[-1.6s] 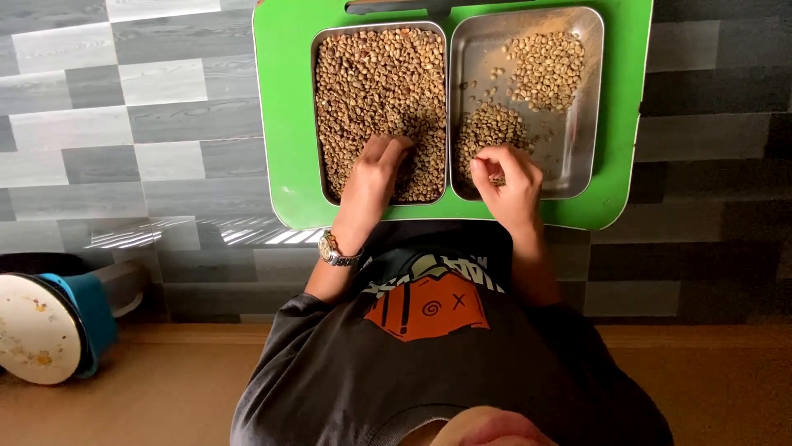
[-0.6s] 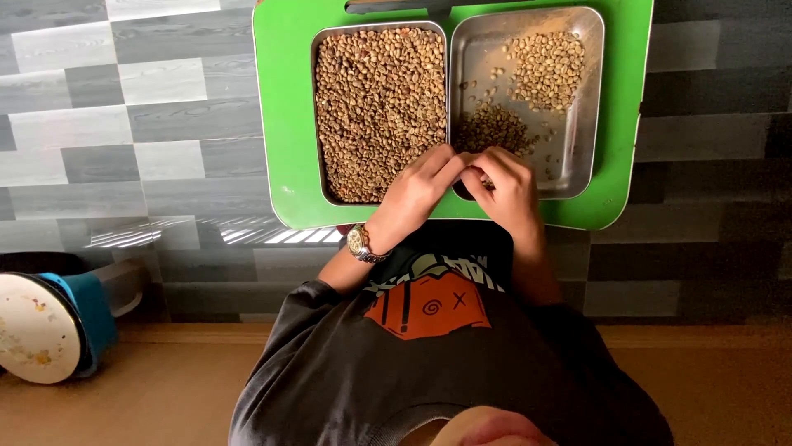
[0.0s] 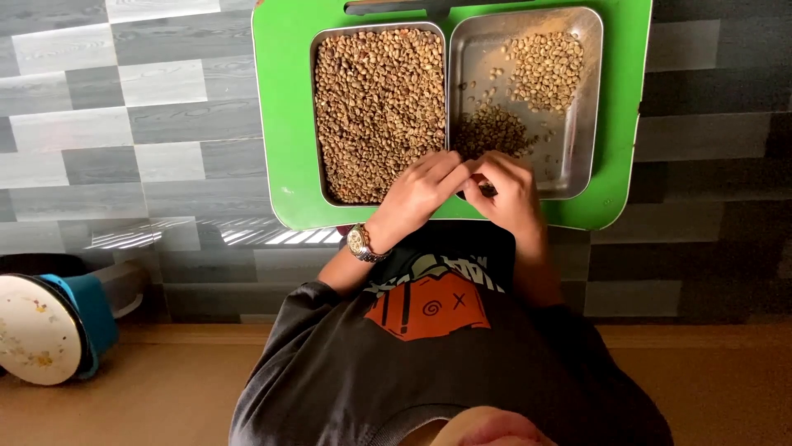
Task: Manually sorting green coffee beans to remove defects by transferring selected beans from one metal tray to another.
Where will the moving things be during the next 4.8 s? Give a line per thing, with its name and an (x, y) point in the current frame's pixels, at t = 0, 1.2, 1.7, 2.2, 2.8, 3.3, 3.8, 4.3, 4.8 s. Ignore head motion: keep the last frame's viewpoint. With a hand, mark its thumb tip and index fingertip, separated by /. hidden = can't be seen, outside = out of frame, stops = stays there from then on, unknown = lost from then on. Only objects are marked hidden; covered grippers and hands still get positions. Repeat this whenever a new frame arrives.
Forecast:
left hand: (478, 181)/(466, 180) (405, 141)/(403, 139) (412, 145)/(409, 144) (464, 166)/(455, 167) (404, 157)/(387, 143) (400, 151)/(383, 128) (394, 125)/(392, 115) (388, 122)/(394, 116) (394, 130)/(396, 128)
right hand: (464, 172)/(468, 180) (489, 148)/(495, 167) (481, 151)/(487, 163) (465, 162)/(464, 166) (476, 153)/(476, 159) stops

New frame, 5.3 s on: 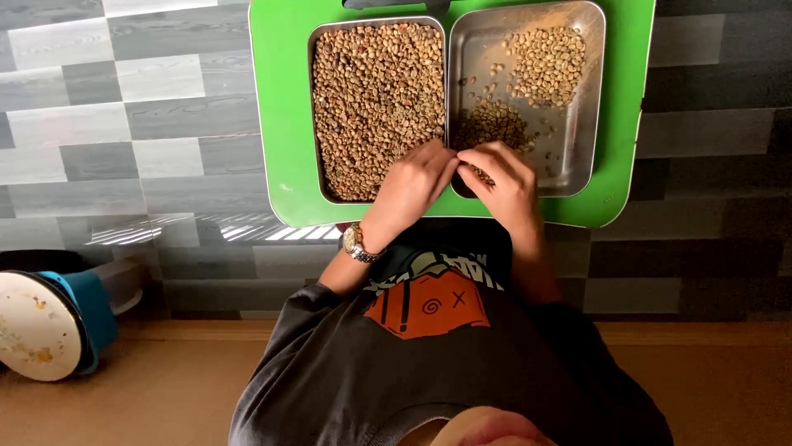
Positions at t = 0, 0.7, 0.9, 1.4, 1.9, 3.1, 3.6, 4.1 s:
green coffee bean: (457, 156) (475, 153) hidden hidden hidden hidden hidden hidden
left hand: (459, 161)/(450, 169) (404, 137)/(387, 120) (395, 139)/(381, 124) (393, 143)/(384, 131) (387, 141)/(385, 133) (390, 139)/(387, 135) (387, 136)/(387, 135) (436, 158)/(437, 157)
right hand: (463, 157)/(459, 152) (478, 150)/(479, 152) (485, 148)/(485, 149) (485, 146)/(484, 148) (479, 145)/(480, 149) (475, 148)/(477, 151) (473, 149)/(476, 152) (461, 158)/(465, 154)

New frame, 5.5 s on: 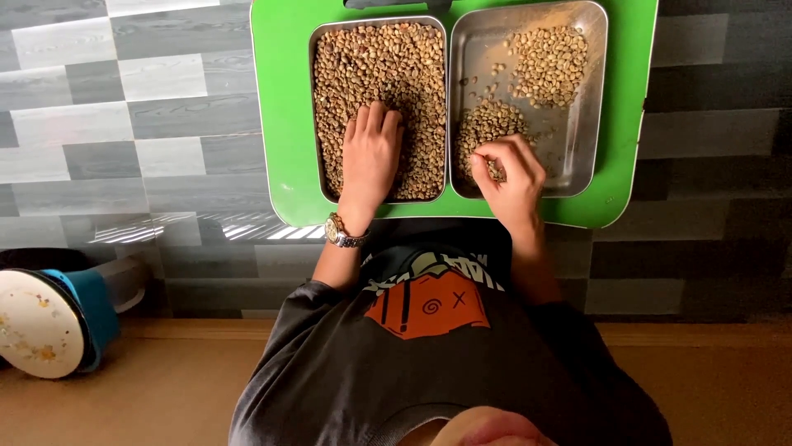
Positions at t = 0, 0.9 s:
left hand: (399, 130)/(396, 126) (420, 144)/(424, 150)

